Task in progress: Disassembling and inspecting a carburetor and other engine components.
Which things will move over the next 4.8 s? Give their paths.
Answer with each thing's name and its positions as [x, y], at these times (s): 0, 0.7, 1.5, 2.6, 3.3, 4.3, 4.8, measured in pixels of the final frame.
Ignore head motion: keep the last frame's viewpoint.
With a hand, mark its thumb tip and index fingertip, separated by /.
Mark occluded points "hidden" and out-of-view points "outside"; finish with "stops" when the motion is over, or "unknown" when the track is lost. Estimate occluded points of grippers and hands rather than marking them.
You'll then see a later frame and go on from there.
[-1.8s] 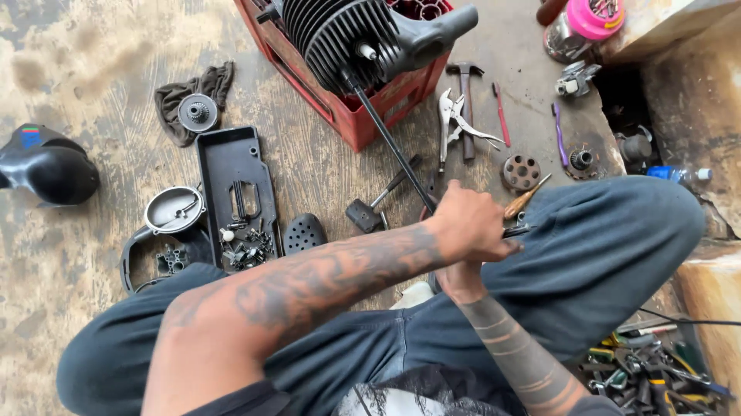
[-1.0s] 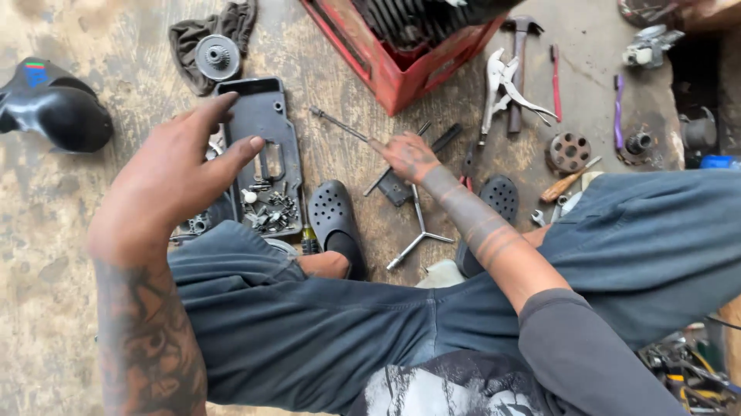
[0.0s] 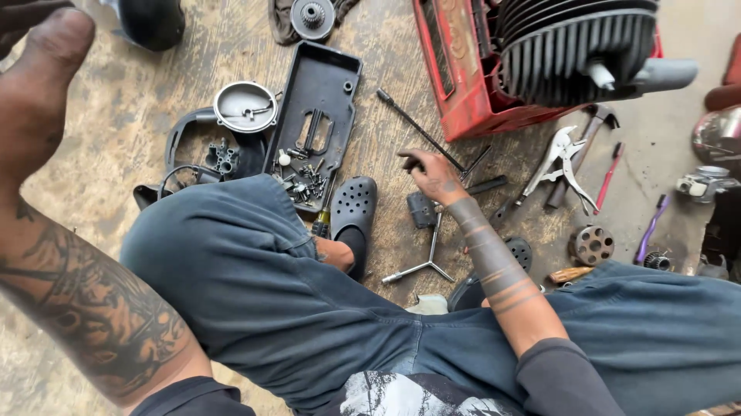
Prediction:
white plastic carburetor float: [284, 159] [284, 159] [284, 159] [284, 159] [284, 159] [403, 178] [412, 169]
left hand: [77, 18]/[92, 19] [356, 217]/[348, 210] [323, 220]/[314, 207] [324, 212]/[320, 209] [329, 199]/[316, 191] [350, 209]/[342, 196] [341, 224]/[333, 208]
right hand: [416, 167]/[400, 152] [471, 182]/[461, 158] [386, 204]/[375, 195] [411, 194]/[403, 186] [406, 196]/[398, 190] [403, 199]/[401, 190] [417, 191]/[412, 183]

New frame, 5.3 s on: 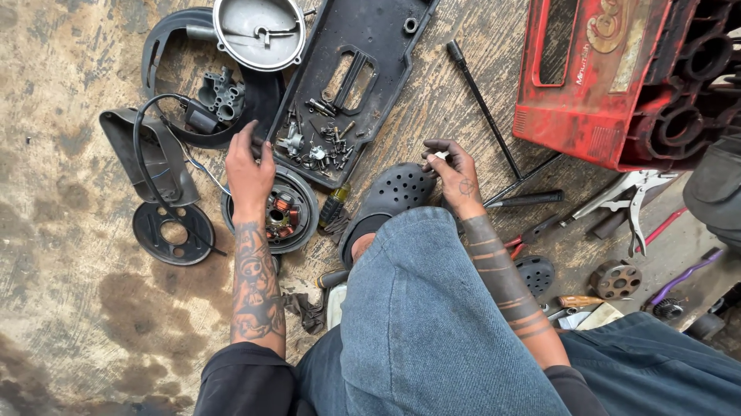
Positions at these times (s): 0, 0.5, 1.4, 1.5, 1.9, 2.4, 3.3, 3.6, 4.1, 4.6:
white plastic carburetor float: [439, 156] [438, 157] [461, 167] [464, 176] [460, 197] [474, 197] [476, 201] [476, 196] [460, 196] [457, 177]
grey metal carburetor cover: [289, 142] [293, 137] [391, 178] [393, 183] [399, 191] [402, 198] [408, 197] [411, 194] [427, 199] [423, 197]
left hand: [267, 145]/[258, 124] [302, 146]/[287, 131] [365, 201]/[398, 158] [376, 210]/[403, 163] [415, 221]/[413, 175] [430, 220]/[424, 186] [419, 226]/[427, 170] [413, 223]/[428, 163] [402, 205]/[440, 205] [402, 201]/[444, 182]
right hand: [429, 156]/[428, 142] [429, 156]/[428, 143] [460, 174]/[456, 151] [471, 181]/[463, 154] [456, 213]/[458, 176] [483, 209]/[479, 179] [478, 218]/[482, 193] [482, 213]/[483, 176] [468, 189]/[462, 166] [457, 189]/[464, 158]

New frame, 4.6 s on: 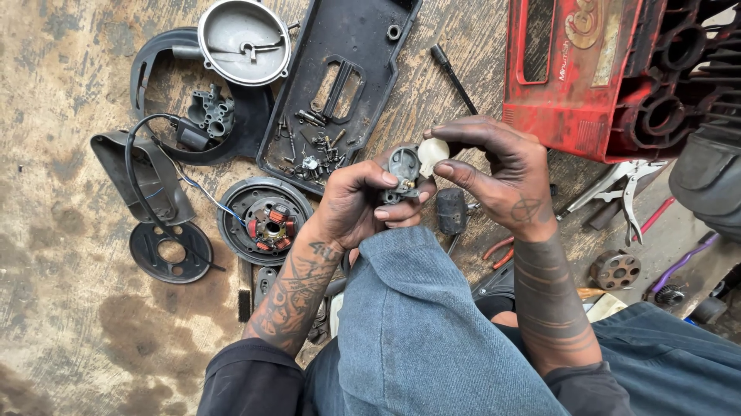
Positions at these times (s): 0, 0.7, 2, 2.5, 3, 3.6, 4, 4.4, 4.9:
white plastic carburetor float: [432, 154] [421, 163] [403, 165] [174, 162] [141, 185] [158, 194] [157, 192] [176, 186] outside
grey metal carburetor cover: [402, 176] [403, 177] [394, 175] [180, 172] [142, 193] [154, 201] [155, 199] [173, 196] outside
left hand: [383, 183]/[421, 160] [391, 181]/[426, 163] [383, 187]/[412, 160] [167, 181]/[197, 140] [136, 207]/[152, 166] [155, 214]/[168, 178] [152, 212]/[166, 176] [173, 206]/[189, 164] outside
right hand: [433, 165]/[436, 135] [430, 185]/[420, 153] [428, 174]/[421, 136] [365, 117]/[360, 103] [322, 142]/[318, 138] [288, 135]/[293, 135] [295, 127]/[301, 128] [302, 138]/[285, 108] [651, 335]/[703, 355]

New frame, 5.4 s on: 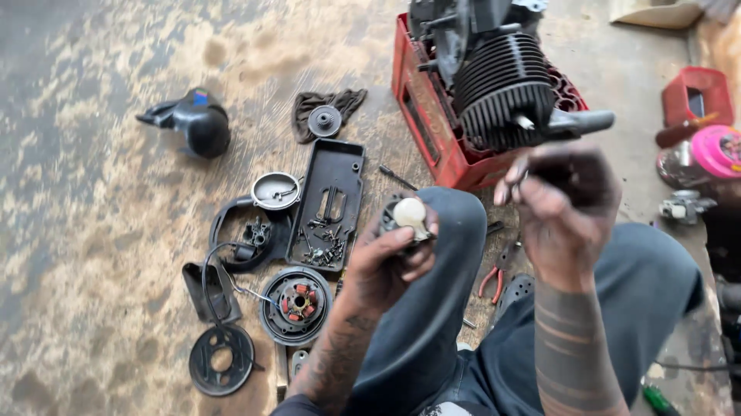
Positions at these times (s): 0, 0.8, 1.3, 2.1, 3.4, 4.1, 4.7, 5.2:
white plastic carburetor float: [409, 213] [485, 244] [480, 256] [471, 260] [467, 272] [473, 270] [469, 260] [469, 267]
grey metal carburetor cover: [402, 221] [481, 246] [476, 257] [467, 261] [464, 270] [468, 268] [466, 260] [468, 268]
thin metal float pin: [513, 187] [521, 270] [499, 274] [489, 278] [490, 285] [490, 285] [489, 273] [489, 278]
left hand: [407, 238]/[414, 204] [479, 260]/[494, 234] [479, 271]/[486, 244] [469, 274]/[477, 247] [467, 287]/[476, 258] [472, 286]/[482, 260] [469, 279]/[475, 247] [470, 281]/[473, 256]
right hand: [525, 191]/[538, 161] [524, 278]/[540, 271] [509, 283]/[531, 263] [502, 285]/[517, 264] [494, 294]/[508, 280] [499, 291]/[494, 277] [518, 277]/[528, 247] [471, 295]/[488, 264]

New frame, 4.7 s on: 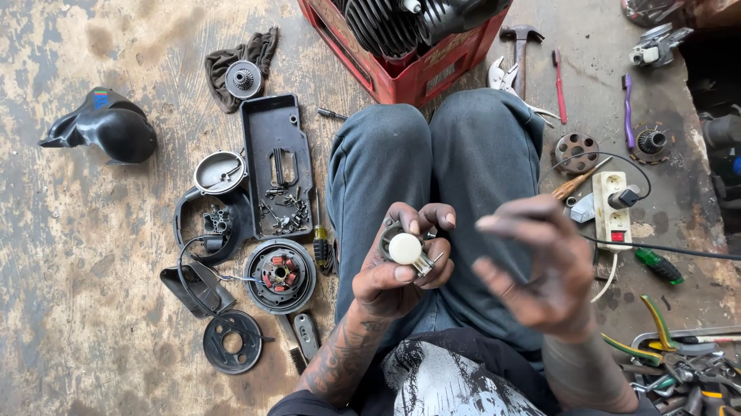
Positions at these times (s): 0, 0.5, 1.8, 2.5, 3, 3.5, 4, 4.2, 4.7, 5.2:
white plastic carburetor float: [405, 248] [403, 261] [425, 276] [422, 282] [419, 283] stops
grey metal carburetor cover: [402, 250] [404, 261] [429, 268] [431, 274] [430, 277] [431, 276] [430, 276] [429, 275] [429, 274] [426, 279]
thin metal float pin: [433, 261] [432, 269] [452, 270] [454, 278] [451, 280] [452, 282] [447, 288] [448, 286] [447, 283] hidden
left hand: [406, 275]/[413, 229] [404, 281]/[409, 243] [427, 298]/[424, 258] [432, 301]/[422, 263] [427, 298]/[419, 263] [428, 301]/[420, 264] [429, 297]/[419, 263] [429, 298]/[418, 263] [426, 300]/[419, 262] [425, 304]/[420, 266]
right hand: [476, 255]/[482, 218] [413, 293]/[431, 249] [438, 294]/[446, 254] [442, 306]/[447, 256] [442, 308]/[447, 258] [442, 307]/[448, 261] [436, 305]/[444, 264] [437, 304]/[445, 263] [441, 304]/[451, 263] [439, 303]/[447, 274]

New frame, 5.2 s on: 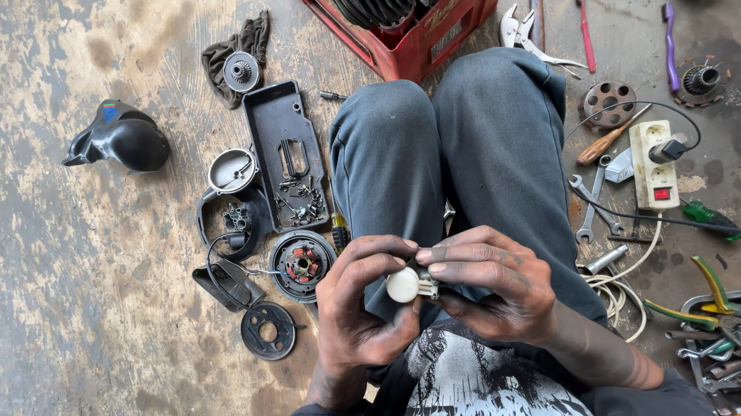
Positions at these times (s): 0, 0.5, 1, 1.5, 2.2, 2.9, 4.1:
white plastic carburetor float: [403, 284] [403, 291] [400, 277] [378, 290] [52, 398] hidden [69, 302]
grey metal carburetor cover: [415, 278] [413, 276] [406, 267] [380, 274] [98, 370] [117, 308] [110, 286]
left hand: [416, 305]/[405, 268] [418, 310]/[399, 275] [415, 309]/[395, 238] [394, 329]/[388, 238] [82, 398]/[59, 335] [104, 302]/[132, 307] [102, 293]/[95, 253]
right hand: [433, 300]/[436, 272] [430, 295]/[429, 270] [425, 296]/[435, 264] [394, 308]/[402, 300] [308, 123]/[307, 114] [377, 132]/[374, 110] [320, 181]/[321, 175]

